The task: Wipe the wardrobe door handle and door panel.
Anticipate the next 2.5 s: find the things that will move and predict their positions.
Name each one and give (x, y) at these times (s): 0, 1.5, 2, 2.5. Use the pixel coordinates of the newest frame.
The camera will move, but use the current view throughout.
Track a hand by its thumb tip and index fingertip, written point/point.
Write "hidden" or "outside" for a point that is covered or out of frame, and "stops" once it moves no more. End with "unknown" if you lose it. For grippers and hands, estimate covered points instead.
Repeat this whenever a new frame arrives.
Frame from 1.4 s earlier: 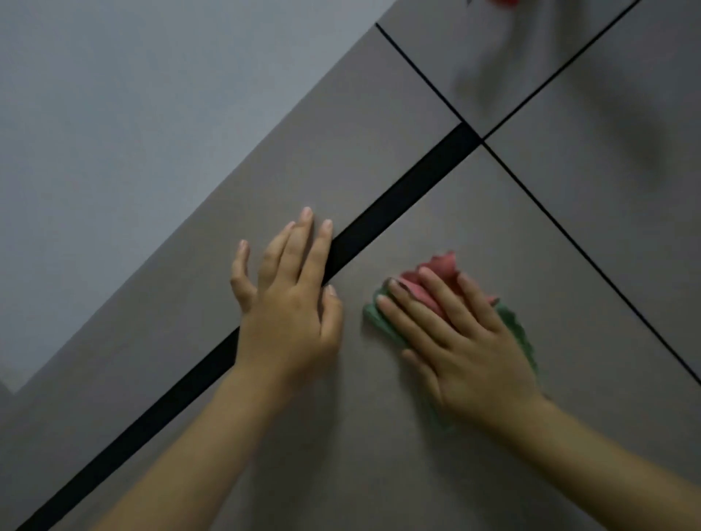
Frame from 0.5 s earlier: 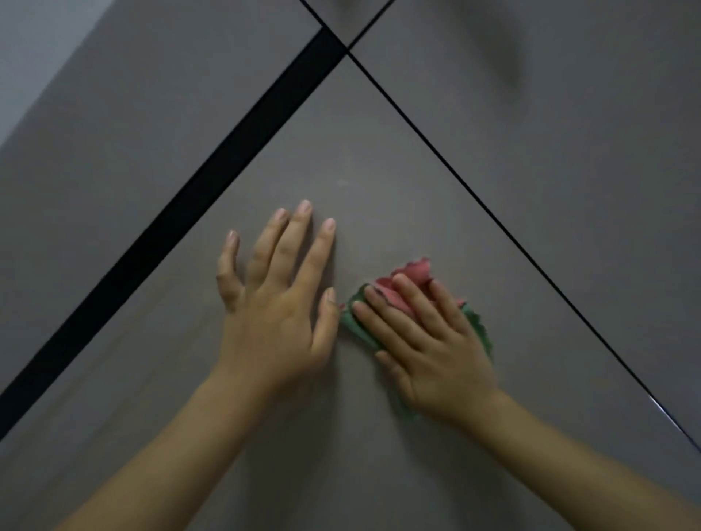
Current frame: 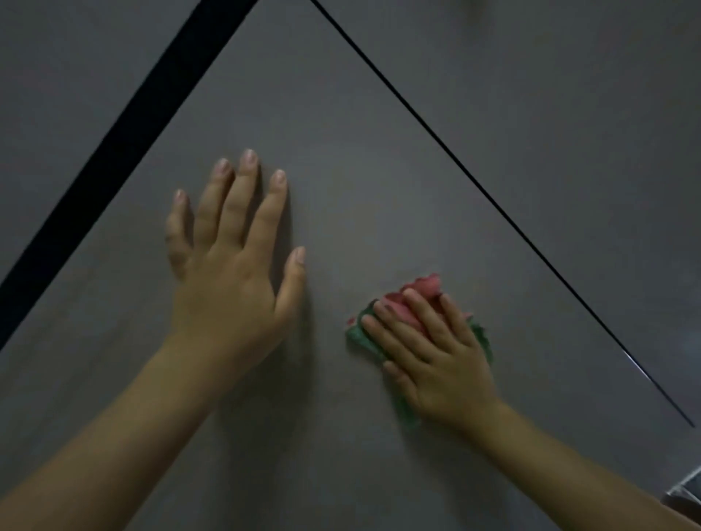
green and pink cleaning cloth: (416, 332) (479, 350) (515, 329) (495, 399)
left hand: (296, 245)/(268, 172) (391, 307)/(364, 231) stops
right hand: (391, 340)/(375, 299) (447, 350)/(468, 306) (486, 329)/(521, 288) (469, 384)/(498, 348)

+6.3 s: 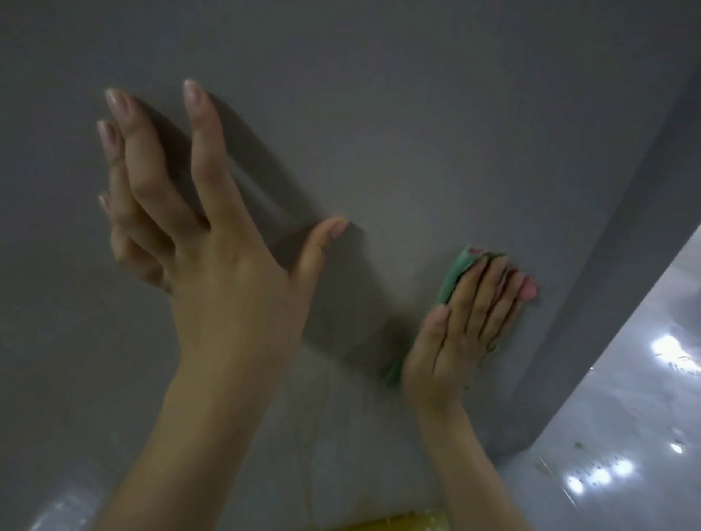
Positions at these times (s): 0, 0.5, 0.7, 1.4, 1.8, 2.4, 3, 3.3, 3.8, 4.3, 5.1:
green and pink cleaning cloth: hidden hidden hidden (372, 252) (275, 248) (105, 320) outside outside outside outside outside

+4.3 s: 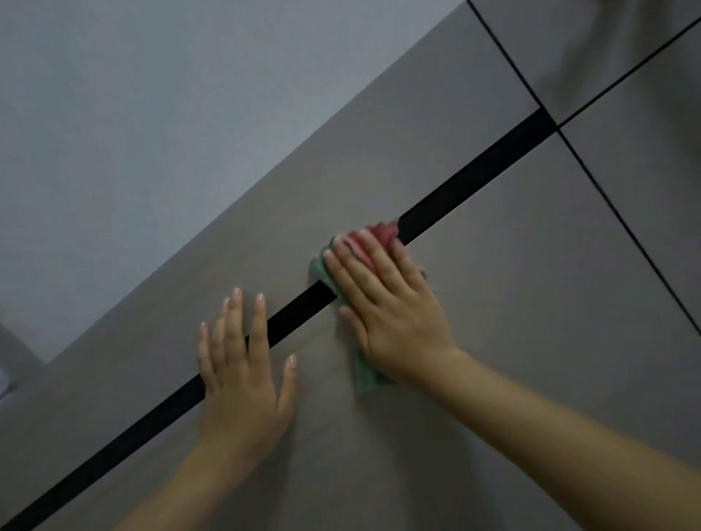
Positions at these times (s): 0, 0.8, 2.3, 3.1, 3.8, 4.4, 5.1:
green and pink cleaning cloth: (367, 287) (332, 197) (395, 343) (326, 464) outside outside outside
left hand: (290, 353)/(256, 296) (248, 332)/(210, 280) (214, 367)/(189, 312) (263, 408)/(239, 346) (321, 449)/(305, 383) (374, 495)/(366, 425) (384, 518)/(381, 448)
right hand: (346, 289)/(340, 240) (295, 200)/(301, 145) (362, 345)/(359, 298) (310, 477)/(301, 434) (337, 528)/(340, 489) outside outside

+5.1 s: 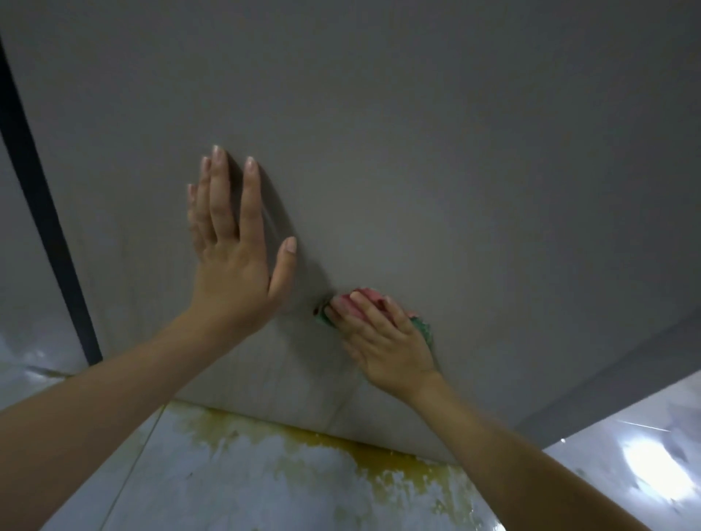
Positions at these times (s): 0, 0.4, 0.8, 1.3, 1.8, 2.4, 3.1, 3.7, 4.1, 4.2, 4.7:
green and pink cleaning cloth: (372, 316) (431, 251) (410, 335) (444, 330) (462, 312) (459, 332) (503, 392) (523, 381) (497, 410) (505, 404) (500, 410)
left hand: (290, 228)/(242, 160) (300, 239)/(261, 173) (334, 278)/(316, 211) (355, 291)/(353, 232) (372, 313)/(393, 260) (402, 320)/(419, 270) (461, 322)/(471, 277) (494, 329)/(459, 269) (497, 330)/(461, 268) (493, 330)/(454, 270) (488, 326)/(456, 269)
right hand: (349, 329)/(333, 301) (388, 252)/(402, 203) (402, 335)/(375, 307) (424, 329)/(417, 295) (431, 314)/(437, 278) (429, 329)/(436, 294) (486, 377)/(534, 372) (515, 368)/(548, 362) (511, 406)/(535, 411) (515, 396)/(542, 405) (512, 401)/(540, 416)

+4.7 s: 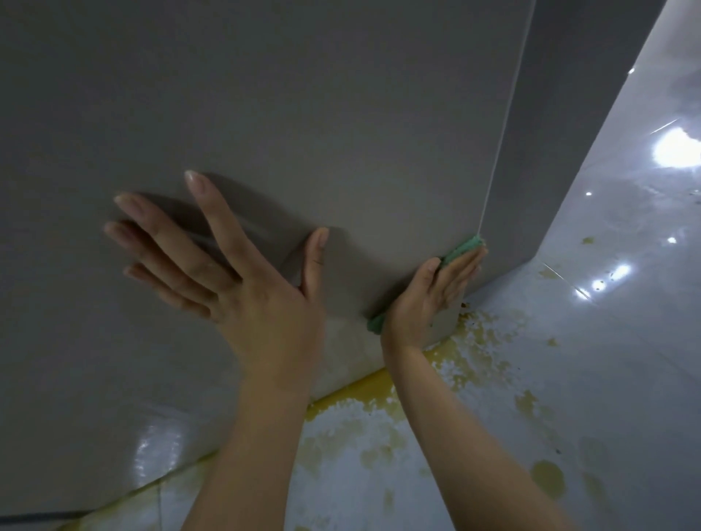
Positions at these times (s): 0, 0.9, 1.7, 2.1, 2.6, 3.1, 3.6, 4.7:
green and pink cleaning cloth: (435, 278) (281, 283) outside outside outside hidden outside outside
left hand: (314, 221)/(179, 196) (114, 359)/outside outside outside outside outside outside outside
right hand: (439, 261)/(481, 251) (260, 308)/(197, 317) outside outside outside unknown

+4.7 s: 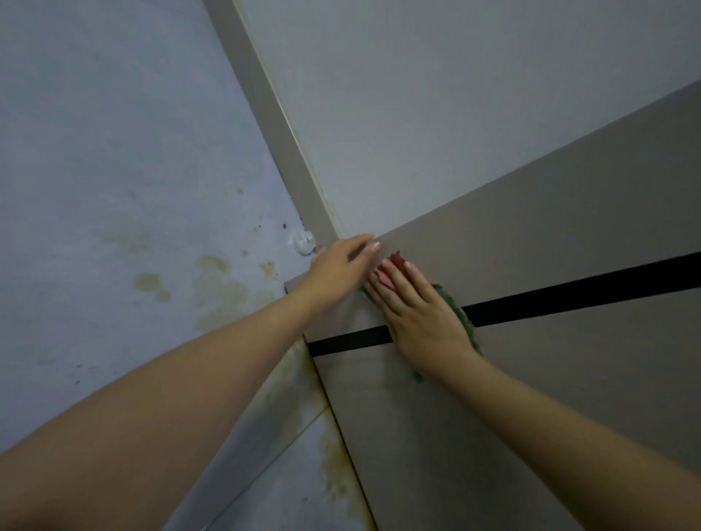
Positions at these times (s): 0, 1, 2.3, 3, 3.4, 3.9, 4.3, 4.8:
green and pink cleaning cloth: (414, 307) (350, 328) (415, 399) (492, 440) (410, 407) (412, 421) (377, 419) (451, 462)
left hand: (379, 245)/(377, 237) (385, 243)/(386, 239) (356, 273)/(333, 249) (369, 295)/(308, 281) (388, 308)/(324, 306) (390, 306)/(339, 306) (389, 308)/(335, 305) (396, 316)/(344, 309)
right hand: (379, 318)/(367, 273) (302, 332)/(287, 299) (376, 408)/(352, 371) (461, 444)/(432, 398) (380, 411)/(366, 373) (381, 424)/(360, 386) (335, 412)/(321, 380) (438, 478)/(410, 437)

